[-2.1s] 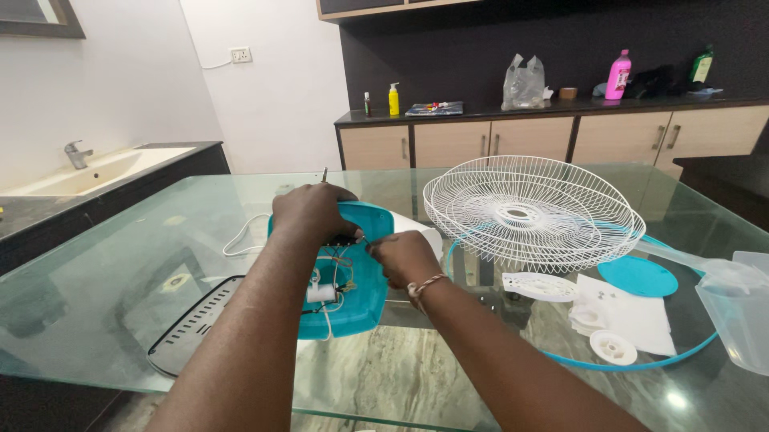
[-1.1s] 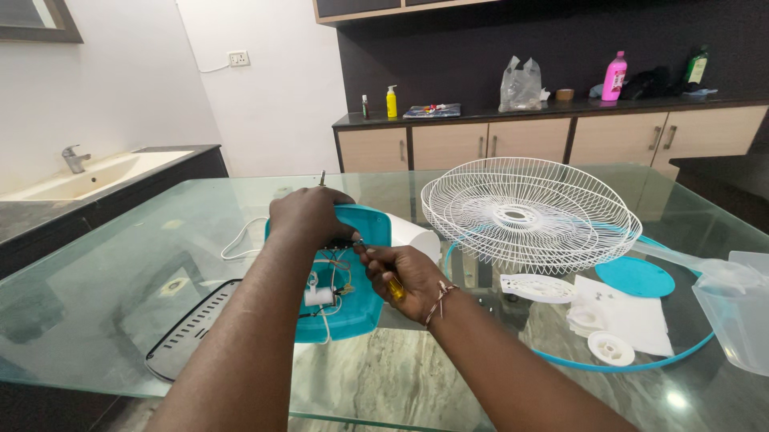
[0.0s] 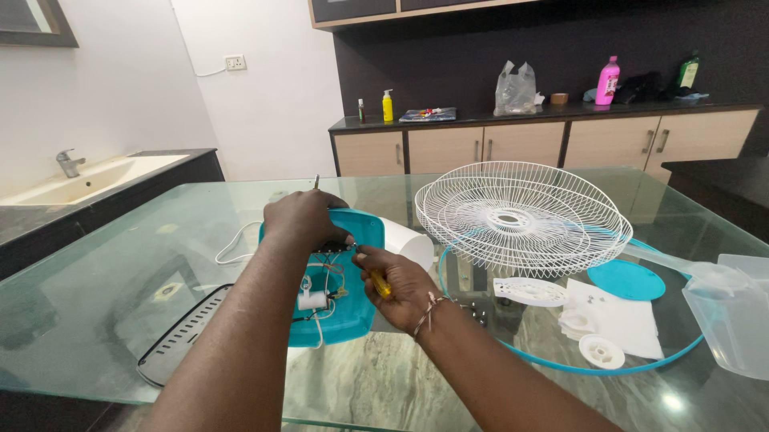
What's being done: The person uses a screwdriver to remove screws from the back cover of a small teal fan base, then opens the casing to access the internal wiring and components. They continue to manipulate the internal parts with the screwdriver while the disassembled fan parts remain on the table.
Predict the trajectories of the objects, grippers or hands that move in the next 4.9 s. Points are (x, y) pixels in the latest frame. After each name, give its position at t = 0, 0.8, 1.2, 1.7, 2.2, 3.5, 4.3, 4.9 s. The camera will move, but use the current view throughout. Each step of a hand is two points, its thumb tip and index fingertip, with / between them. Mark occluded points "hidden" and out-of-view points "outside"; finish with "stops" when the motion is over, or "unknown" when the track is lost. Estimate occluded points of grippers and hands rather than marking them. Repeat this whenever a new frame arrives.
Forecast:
yellow-handled screwdriver: (374, 276) (384, 257) (380, 249) (376, 245) (376, 246) (352, 285) stops
right hand: (361, 259)/(356, 249) (361, 258)/(359, 262) (354, 240)/(356, 253) (349, 244)/(355, 253) (348, 245)/(359, 251) (353, 244)/(357, 251) stops

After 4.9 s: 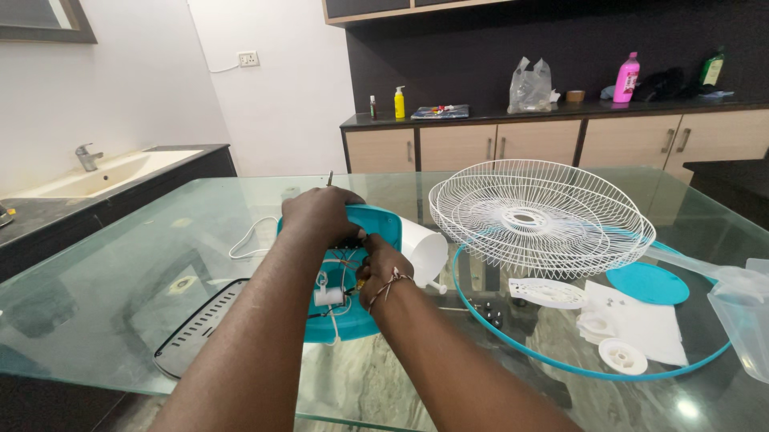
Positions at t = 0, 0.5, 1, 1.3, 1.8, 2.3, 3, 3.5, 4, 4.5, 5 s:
yellow-handled screwdriver: (362, 282) (362, 280) (409, 312) (457, 301) (455, 304) (460, 307) (448, 310) (548, 316) (562, 316) (440, 301) (293, 276)
left hand: (362, 241)/(359, 206) (362, 241)/(359, 207) (360, 238)/(359, 203) (361, 240)/(366, 208) (416, 341)/(415, 331) (419, 341)/(415, 333) (418, 339)/(415, 332) (418, 342)/(416, 331) (419, 342)/(417, 331) (414, 298)/(415, 291) (303, 283)/(292, 269)
right hand: (367, 235)/(370, 247) (367, 238)/(376, 240) (378, 274)/(379, 275) (440, 315)/(444, 305) (442, 319)/(448, 311) (446, 318)/(454, 309) (440, 320)/(445, 319) (532, 332)/(537, 329) (543, 333)/(547, 331) (435, 287)/(425, 287) (304, 194)/(305, 149)

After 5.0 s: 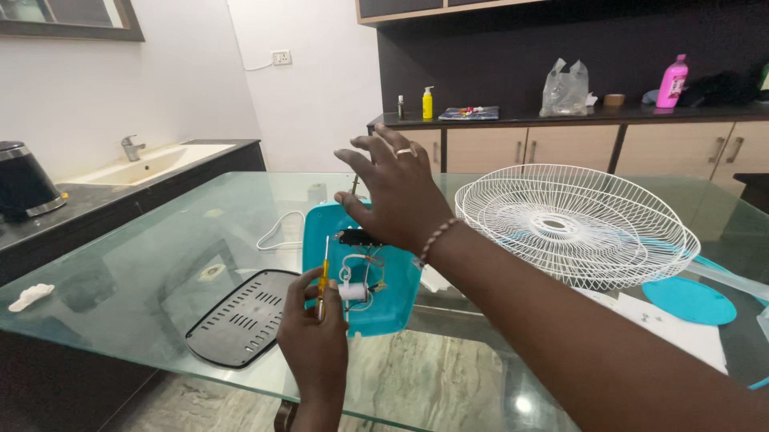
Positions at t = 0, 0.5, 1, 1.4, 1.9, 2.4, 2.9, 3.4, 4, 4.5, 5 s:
teal fan base: (361, 268) (357, 276) (359, 277) (357, 276) (357, 278) (354, 278) (352, 277) (356, 277) (349, 279) (351, 276) (352, 273)
yellow-handled screwdriver: (324, 278) (325, 282) (322, 282) (320, 282) (319, 282) (319, 271) (321, 263) (308, 265) (311, 259) stops
left hand: (335, 285)/(324, 271) (333, 282)/(322, 268) (327, 287)/(318, 272) (326, 289)/(317, 272) (324, 288)/(315, 272) (325, 276)/(316, 296) (324, 266)/(320, 290) (304, 252)/(315, 270) (308, 265)/(300, 270) (308, 253)/(302, 278) (307, 249)/(299, 274)
right hand: (341, 198)/(343, 154) (336, 219)/(322, 211) (335, 242)/(320, 208) (335, 246)/(317, 208) (333, 247)/(317, 211) (331, 248)/(312, 214) (329, 246)/(311, 213) (333, 241)/(315, 209) stops

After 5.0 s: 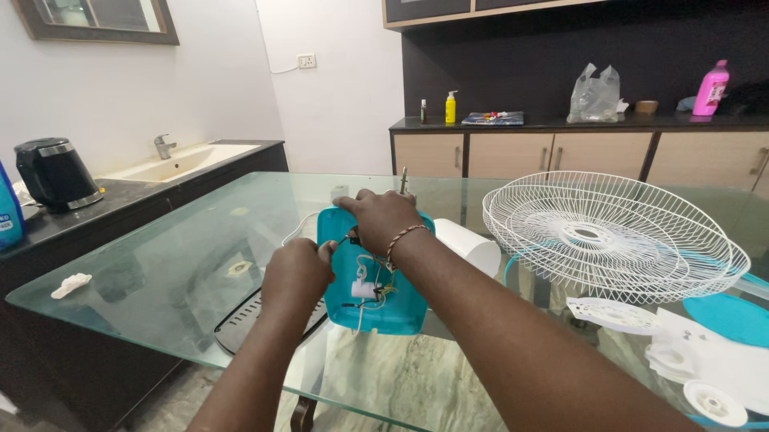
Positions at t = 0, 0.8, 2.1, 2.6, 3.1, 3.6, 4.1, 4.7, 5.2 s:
left hand: (330, 244)/(321, 268) (329, 261)/(324, 253) (330, 263)/(323, 257) (321, 270)/(324, 262) (332, 249)/(334, 259) (337, 249)/(328, 266) (330, 268)/(329, 250) (340, 263)/(357, 268) (332, 268)/(332, 258)

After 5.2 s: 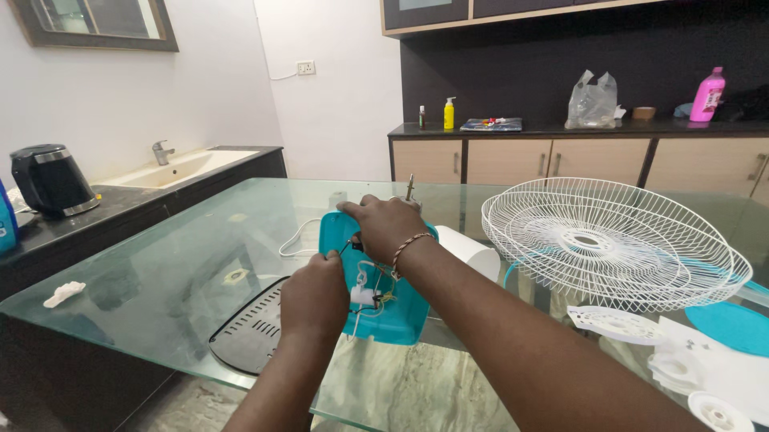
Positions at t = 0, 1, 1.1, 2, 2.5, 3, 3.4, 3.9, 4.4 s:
yellow-handled screwdriver: (338, 256) (322, 266) (322, 270) (329, 264) (329, 266) (331, 264) (336, 258) (328, 260) (327, 263)

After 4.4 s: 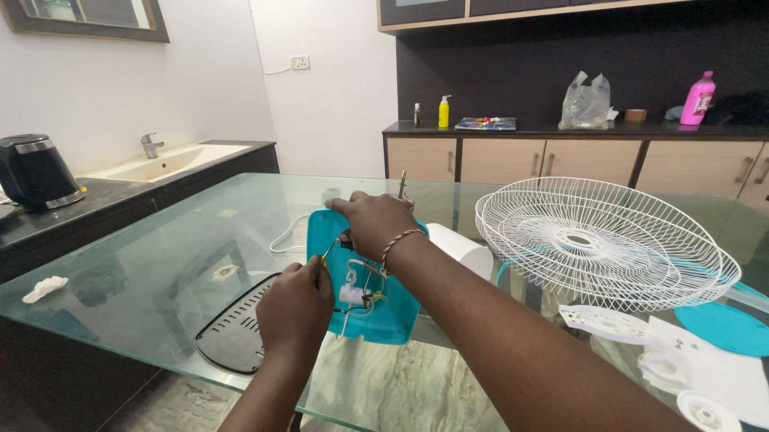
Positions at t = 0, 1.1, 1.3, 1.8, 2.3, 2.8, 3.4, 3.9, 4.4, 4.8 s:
left hand: (322, 267)/(320, 261) (323, 262)/(327, 269) (330, 263)/(340, 265) (325, 262)/(339, 264) (333, 259)/(334, 255) (327, 258)/(339, 269) (322, 265)/(327, 250) stops

